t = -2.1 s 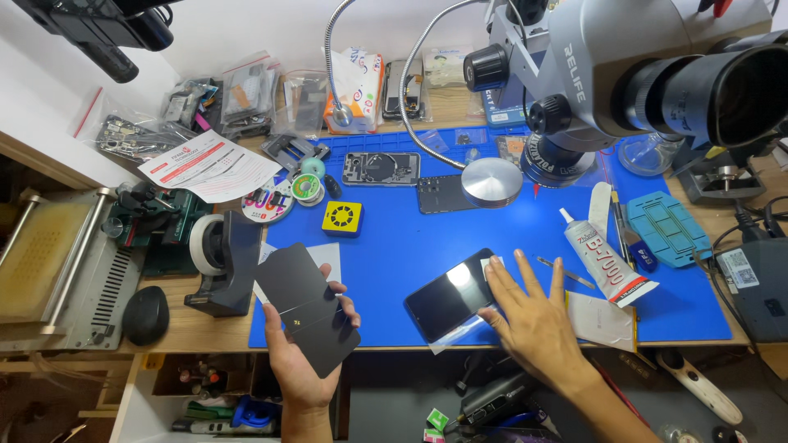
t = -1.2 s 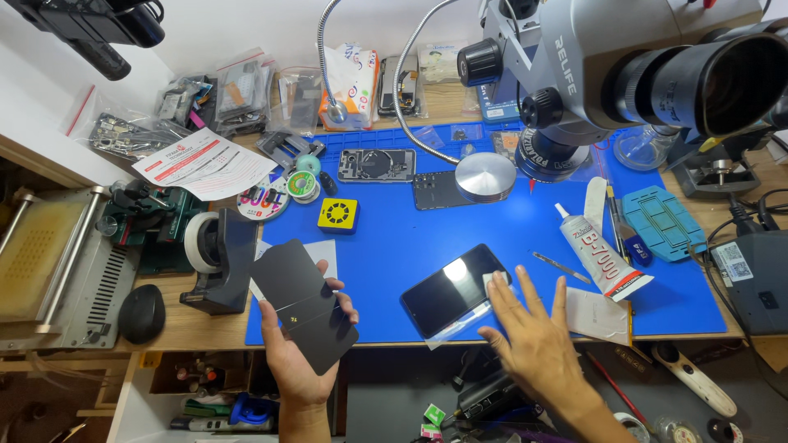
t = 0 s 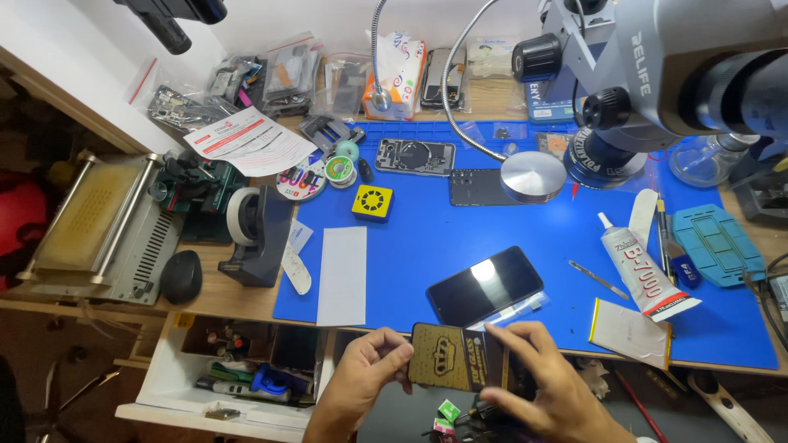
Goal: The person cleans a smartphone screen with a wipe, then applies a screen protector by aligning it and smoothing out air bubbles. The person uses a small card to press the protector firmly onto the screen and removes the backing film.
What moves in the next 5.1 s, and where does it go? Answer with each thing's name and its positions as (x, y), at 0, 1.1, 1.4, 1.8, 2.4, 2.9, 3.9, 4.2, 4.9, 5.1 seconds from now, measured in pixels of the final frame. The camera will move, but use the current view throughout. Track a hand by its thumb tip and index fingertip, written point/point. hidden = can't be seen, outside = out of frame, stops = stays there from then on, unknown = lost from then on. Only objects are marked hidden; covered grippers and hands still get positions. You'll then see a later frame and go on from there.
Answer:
clear glass screen protector: (465, 359) (516, 407) (558, 329) (491, 283) (482, 290) (476, 296) stops
black and gold protector backing sheet: (463, 359) (484, 420) (455, 415) (433, 414) stops
left hand: (410, 346)/(407, 358) (440, 419)/(439, 428) (394, 402)/(404, 415) (394, 351)/(378, 314) (459, 331)/(413, 264) (445, 331)/(417, 255) (444, 326)/(415, 255) (444, 327)/(416, 254) (437, 322)/(420, 253) (438, 322)/(420, 253)
right hand: (485, 395)/(491, 324) (536, 411)/(530, 371) (568, 385)/(580, 309) (537, 306)/(522, 248) (508, 318)/(483, 263) (498, 325)/(485, 267) (533, 320)/(519, 263) (535, 322)/(520, 262) (535, 329)/(524, 269) (535, 327)/(524, 269)

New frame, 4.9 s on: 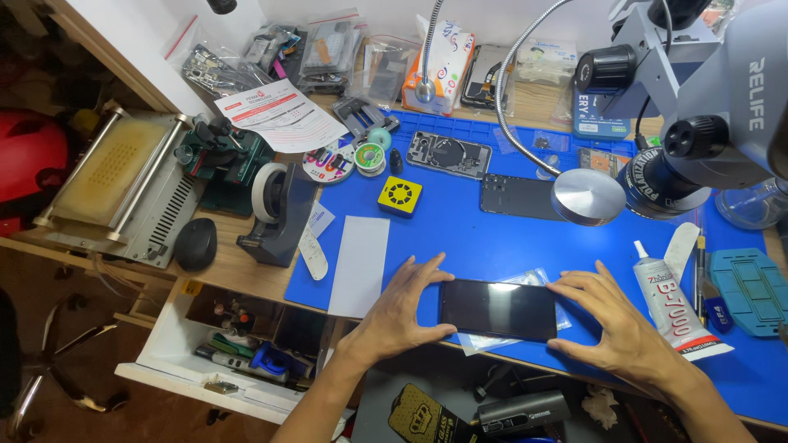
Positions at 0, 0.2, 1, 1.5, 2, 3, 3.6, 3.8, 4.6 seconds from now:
left hand: (454, 329)/(446, 257) (454, 329)/(445, 257) (439, 329)/(436, 252) (447, 328)/(437, 251) (448, 326)/(439, 249) (450, 327)/(445, 252) (449, 321)/(446, 257) (449, 316)/(448, 255) (449, 274)/(455, 262)

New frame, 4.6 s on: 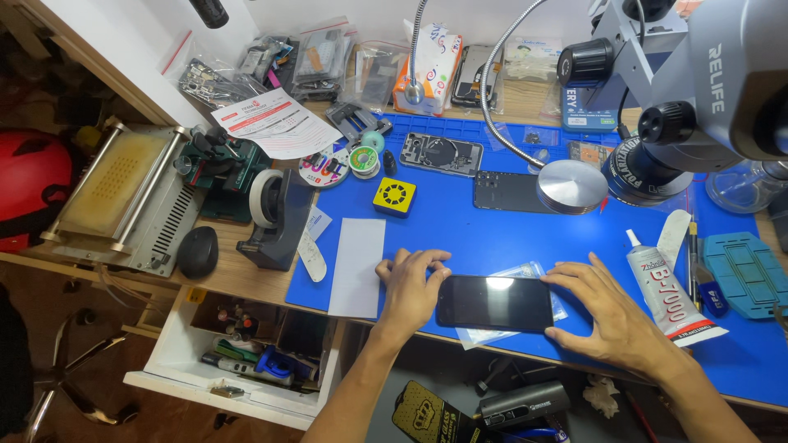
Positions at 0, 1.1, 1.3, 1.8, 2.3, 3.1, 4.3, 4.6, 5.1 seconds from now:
left hand: (446, 271)/(451, 258) (451, 325)/(455, 266) (450, 327)/(454, 267) (450, 327)/(454, 267) (450, 327)/(450, 263) (451, 326)/(451, 265) (473, 293)/(479, 287) (465, 295)/(489, 277) (497, 306)/(501, 271)
right hand: (548, 334)/(544, 279) (548, 334)/(543, 281) (545, 334)/(545, 283) (543, 336)/(545, 282) (543, 343)/(548, 275) (509, 379)/(516, 325) (494, 369)/(508, 319) (533, 371)/(547, 324) (483, 377)/(505, 319)

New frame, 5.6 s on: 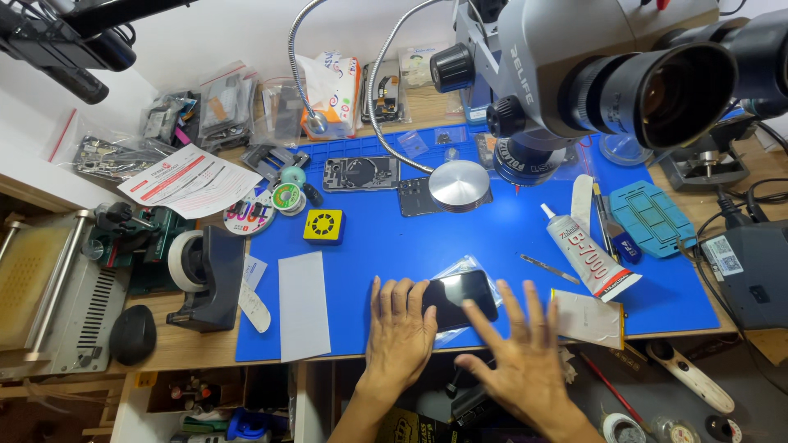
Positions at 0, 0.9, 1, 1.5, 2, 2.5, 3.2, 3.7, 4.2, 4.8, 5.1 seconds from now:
left hand: (434, 309)/(426, 282) (430, 309)/(425, 281) (432, 309)/(425, 280) (432, 309)/(425, 280) (430, 308)/(429, 282) (450, 315)/(455, 286) (475, 323)/(462, 283) stops
right hand: (454, 361)/(464, 302) (475, 337)/(479, 289) (465, 339)/(478, 290) (468, 331)/(479, 283) (475, 326)/(479, 282) (495, 270)/(483, 268) (485, 258)/(485, 269) (489, 257)/(483, 272) stops

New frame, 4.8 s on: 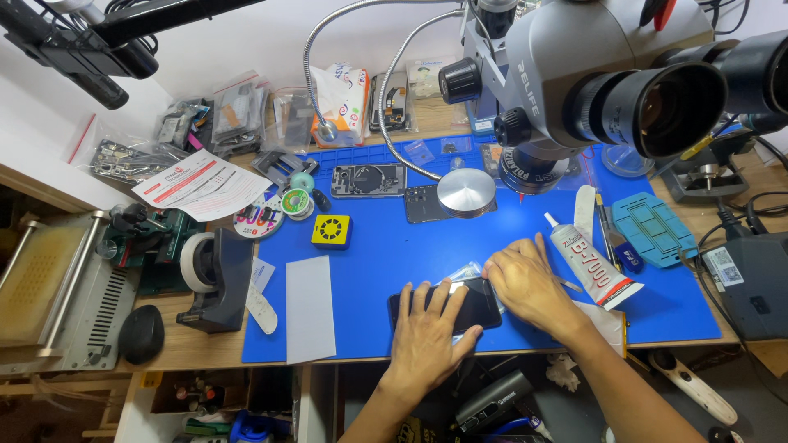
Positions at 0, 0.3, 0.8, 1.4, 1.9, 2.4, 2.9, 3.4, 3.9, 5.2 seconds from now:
left hand: (479, 328)/(463, 289) (479, 327)/(467, 284) (480, 328)/(467, 286) (481, 327)/(460, 273) (481, 326)/(460, 272) (482, 326)/(470, 289) (482, 327)/(477, 289) (483, 327)/(477, 287) (482, 326)/(478, 287) (482, 328)/(467, 276)
right hand: (495, 265)/(487, 280) (497, 265)/(486, 281) (496, 267)/(486, 283) (489, 318)/(484, 282) (481, 312)/(482, 272) (495, 265)/(490, 280) (491, 265)/(492, 282) (494, 263)/(490, 281) (494, 262)/(487, 279) (482, 274)/(488, 279)

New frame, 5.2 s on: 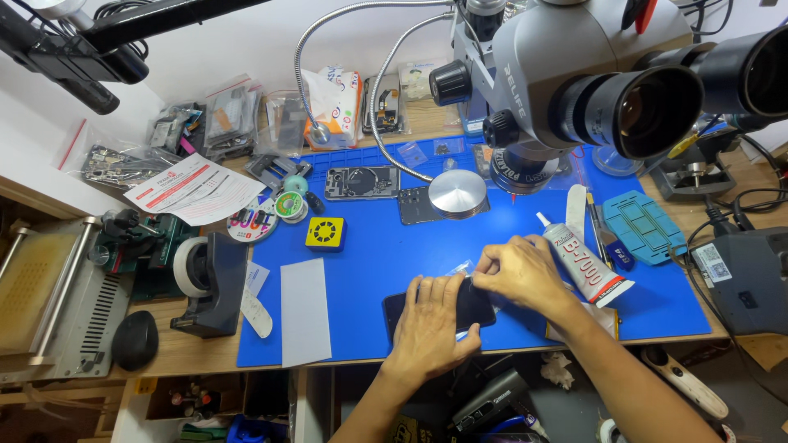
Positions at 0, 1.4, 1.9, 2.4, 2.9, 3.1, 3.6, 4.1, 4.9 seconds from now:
left hand: (477, 328)/(461, 276) (408, 345)/(384, 297) (413, 347)/(382, 302) (410, 346)/(381, 300) (387, 305)/(385, 301) (385, 300)/(386, 303) (388, 292)/(385, 306) (386, 297)/(388, 299) (397, 353)/(392, 295)
right hand: (476, 274)/(482, 279) (402, 316)/(401, 315) (389, 301)/(388, 307) (393, 291)/(389, 295) (435, 302)/(430, 291) (435, 302)/(429, 291) (445, 304)/(419, 293) (441, 304)/(426, 291) (423, 335)/(410, 332)

